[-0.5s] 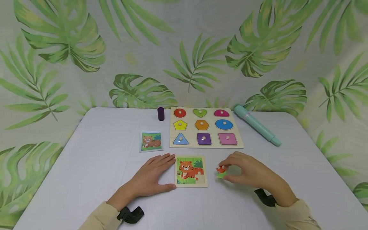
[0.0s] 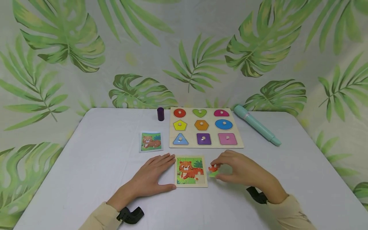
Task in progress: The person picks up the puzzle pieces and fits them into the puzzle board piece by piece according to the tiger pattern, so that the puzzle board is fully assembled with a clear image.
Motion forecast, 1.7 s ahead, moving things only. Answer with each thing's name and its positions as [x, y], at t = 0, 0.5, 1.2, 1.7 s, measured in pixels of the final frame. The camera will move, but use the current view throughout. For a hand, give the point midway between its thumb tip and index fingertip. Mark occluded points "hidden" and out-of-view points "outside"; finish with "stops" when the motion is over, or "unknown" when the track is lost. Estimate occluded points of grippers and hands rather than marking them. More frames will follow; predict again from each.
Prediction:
orange and green jigsaw piece: [213, 171] [206, 173] [201, 177] [200, 177]
right hand: [216, 172] [209, 172] [203, 176] [202, 179]

